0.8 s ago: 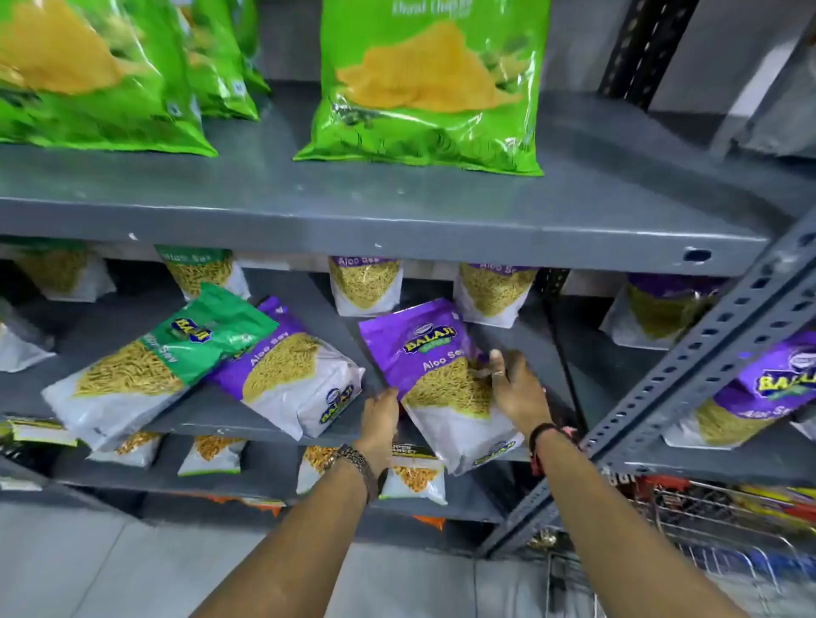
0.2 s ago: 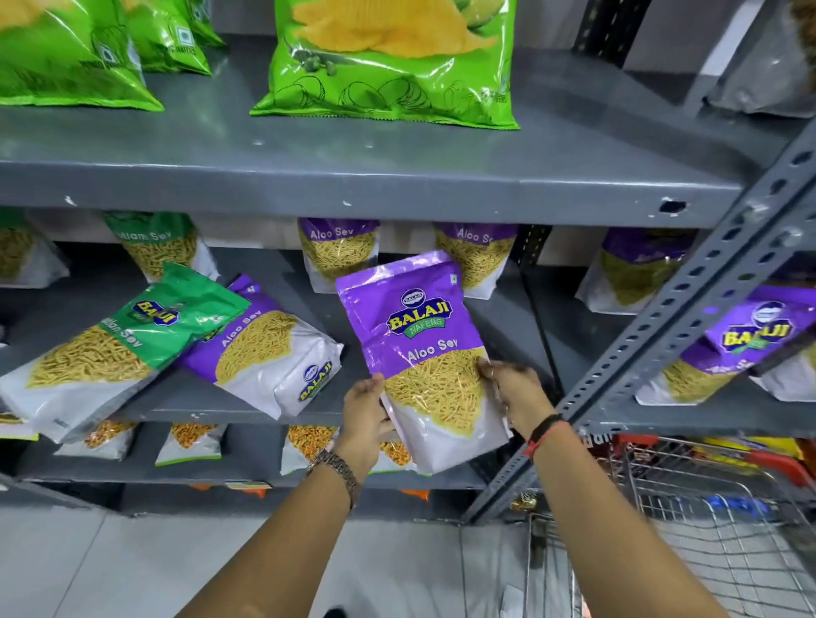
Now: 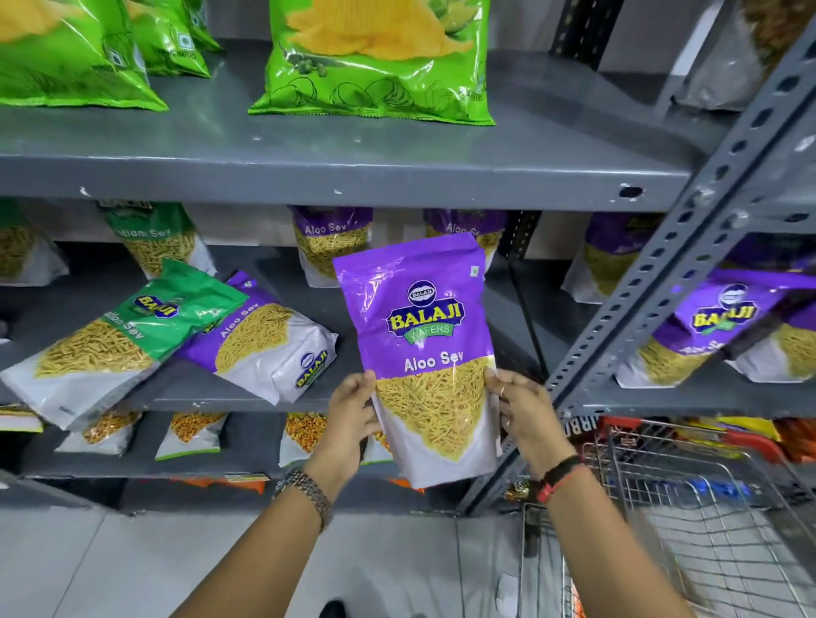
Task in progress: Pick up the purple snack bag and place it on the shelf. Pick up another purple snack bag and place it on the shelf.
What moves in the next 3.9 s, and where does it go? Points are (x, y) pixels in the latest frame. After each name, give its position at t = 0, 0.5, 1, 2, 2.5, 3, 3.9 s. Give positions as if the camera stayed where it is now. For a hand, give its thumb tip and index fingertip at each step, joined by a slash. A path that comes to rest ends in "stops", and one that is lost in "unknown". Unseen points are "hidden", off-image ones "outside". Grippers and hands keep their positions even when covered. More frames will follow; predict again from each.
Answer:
purple Aloo Sev snack bag: (427, 357) (459, 392) (452, 301) (464, 296) stops
purple Aloo Sev snack bag: (261, 340) (261, 340) (261, 340) (261, 340) (270, 341) (283, 367) (272, 360)
left hand: (375, 373)/(379, 384) (392, 399)/(390, 414) (394, 313)/(396, 312) (174, 352)/(182, 348) (218, 371)/(225, 374) (226, 367)/(237, 368) (206, 357)/(203, 369)
right hand: (484, 376)/(478, 378) (517, 430)/(512, 431) (497, 323)/(494, 323) (346, 329)/(337, 331) (288, 308)/(301, 319) (340, 366)/(343, 387) (343, 393)/(334, 406)

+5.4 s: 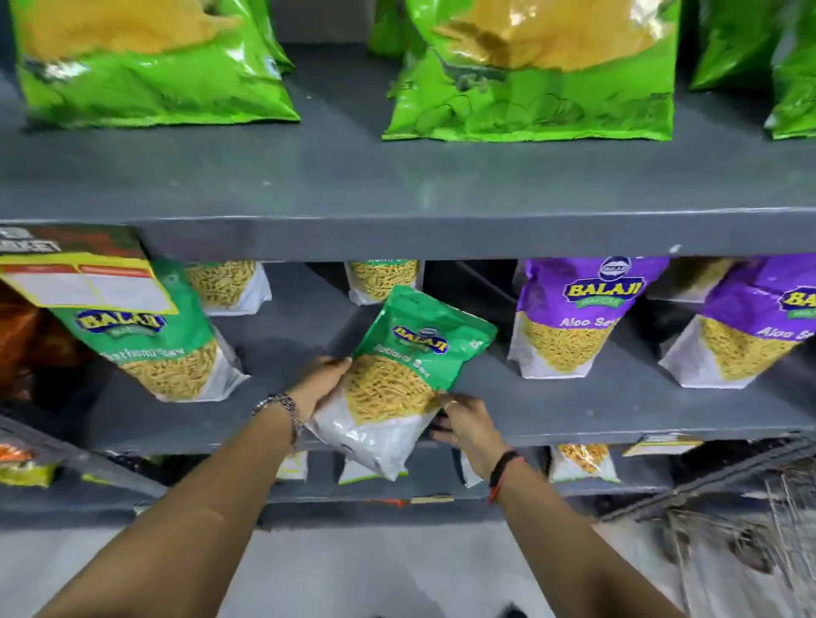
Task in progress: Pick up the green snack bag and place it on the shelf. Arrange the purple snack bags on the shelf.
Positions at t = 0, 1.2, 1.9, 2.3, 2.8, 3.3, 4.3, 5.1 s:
purple Aloo Sev snack bag: (752, 325) (752, 325) (752, 325) (752, 325) (752, 325) (752, 325) (752, 325) (784, 315)
purple Aloo Sev snack bag: (576, 316) (576, 316) (576, 316) (576, 316) (576, 316) (576, 316) (610, 313) (595, 315)
green Ratlami Sev snack bag: (398, 378) (430, 361) (420, 320) (388, 320) (373, 322) stops
left hand: (354, 360)/(358, 369) (362, 382)/(376, 394) (373, 349)/(374, 343) (339, 348)/(348, 339) (329, 386)/(328, 372) (496, 377)/(494, 365) (566, 371)/(561, 369) (769, 343)/(710, 347)
right hand: (437, 395)/(429, 403) (482, 383)/(476, 392) (466, 372)/(454, 357) (424, 376)/(424, 356) (455, 392)/(455, 366) (616, 383)/(625, 357) (644, 397)/(626, 356) outside/(771, 356)

